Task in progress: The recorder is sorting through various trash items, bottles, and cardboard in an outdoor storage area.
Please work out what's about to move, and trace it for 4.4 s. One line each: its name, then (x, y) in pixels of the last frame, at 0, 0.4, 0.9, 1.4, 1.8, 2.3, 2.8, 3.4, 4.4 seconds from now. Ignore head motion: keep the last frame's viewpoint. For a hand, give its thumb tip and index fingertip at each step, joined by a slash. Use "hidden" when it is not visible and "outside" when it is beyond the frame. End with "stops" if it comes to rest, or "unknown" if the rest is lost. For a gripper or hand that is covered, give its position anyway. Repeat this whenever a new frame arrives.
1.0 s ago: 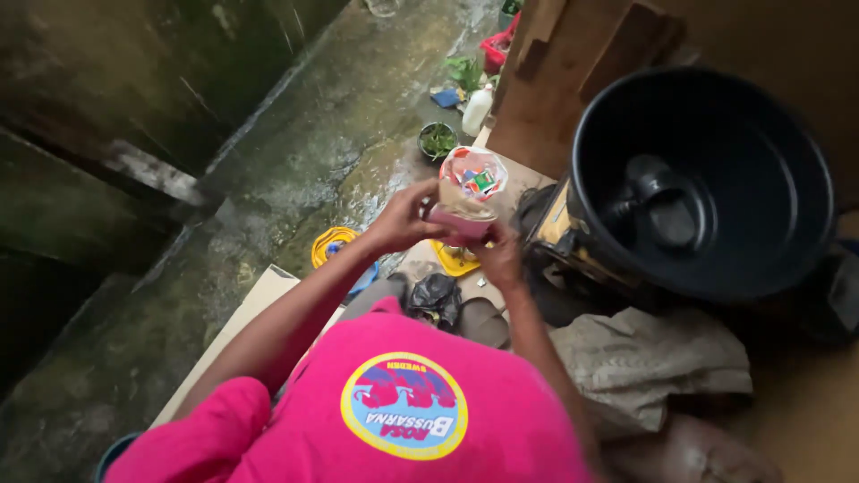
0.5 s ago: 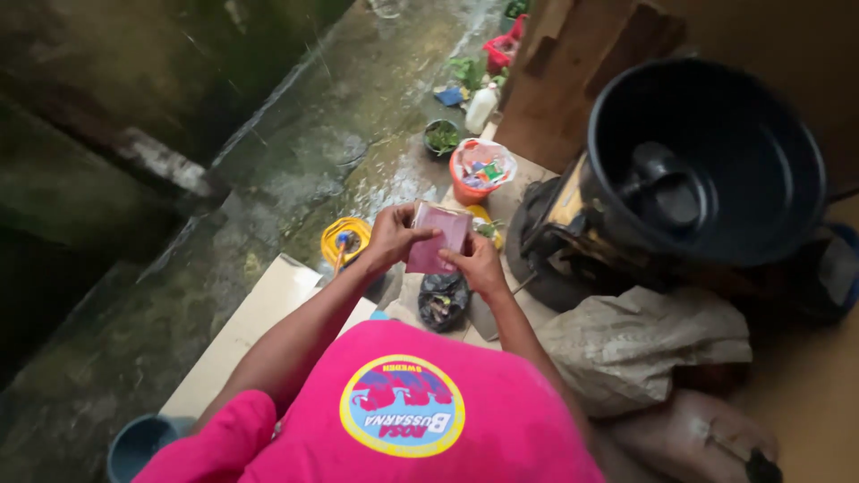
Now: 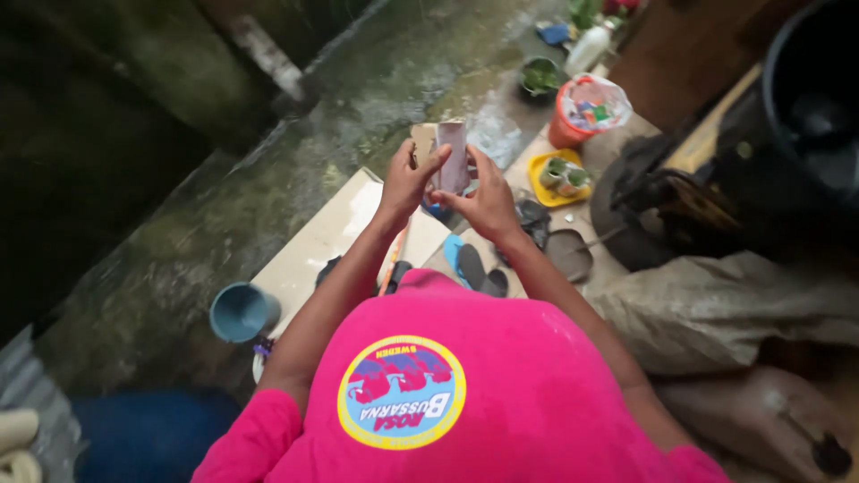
brown cardboard packaging: (443, 154) (375, 168) (348, 161) (348, 152) (321, 176) (283, 205) (241, 222) (236, 238) (293, 190)
white-faced cardboard piece: hidden (367, 180) (329, 175) (307, 190) (287, 229) hidden hidden hidden (175, 268)
left hand: (447, 154)/(438, 146) (351, 166)/(359, 171) (296, 172)/(307, 184) (276, 193)/(290, 196) (255, 234)/(270, 239) (266, 225)/(258, 228) (234, 253)/(216, 242) (207, 268)/(193, 260) (197, 292)/(193, 295)
right hand: (438, 198)/(470, 144) (405, 183)/(399, 162) (394, 152)/(392, 129) (394, 123)/(376, 120) (367, 121)/(343, 129) (290, 198)/(284, 203) (244, 219)/(239, 219) (235, 233)/(232, 234) (290, 185)/(291, 183)

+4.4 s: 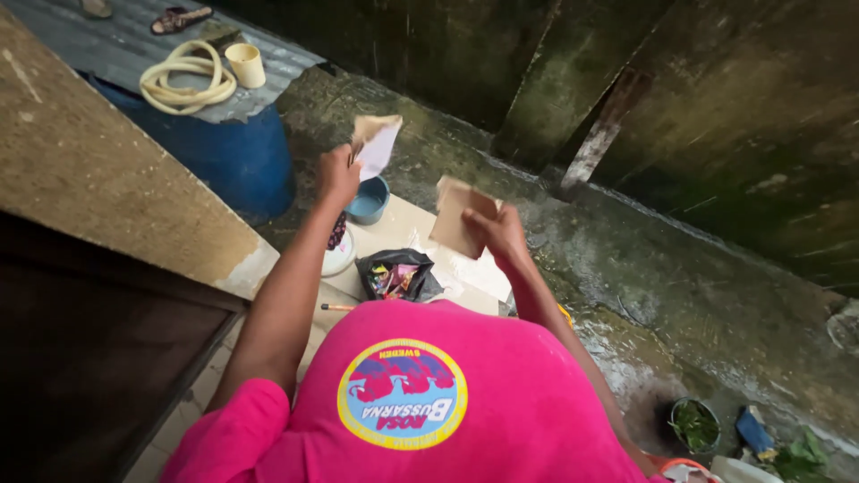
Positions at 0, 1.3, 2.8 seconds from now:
brown cardboard packaging: (463, 217) (381, 116) (408, 163)
left hand: (360, 164)/(357, 161) (342, 109)/(352, 109) (383, 151)/(378, 159)
right hand: (467, 214)/(470, 214) (392, 146)/(404, 126) (430, 194)/(433, 165)

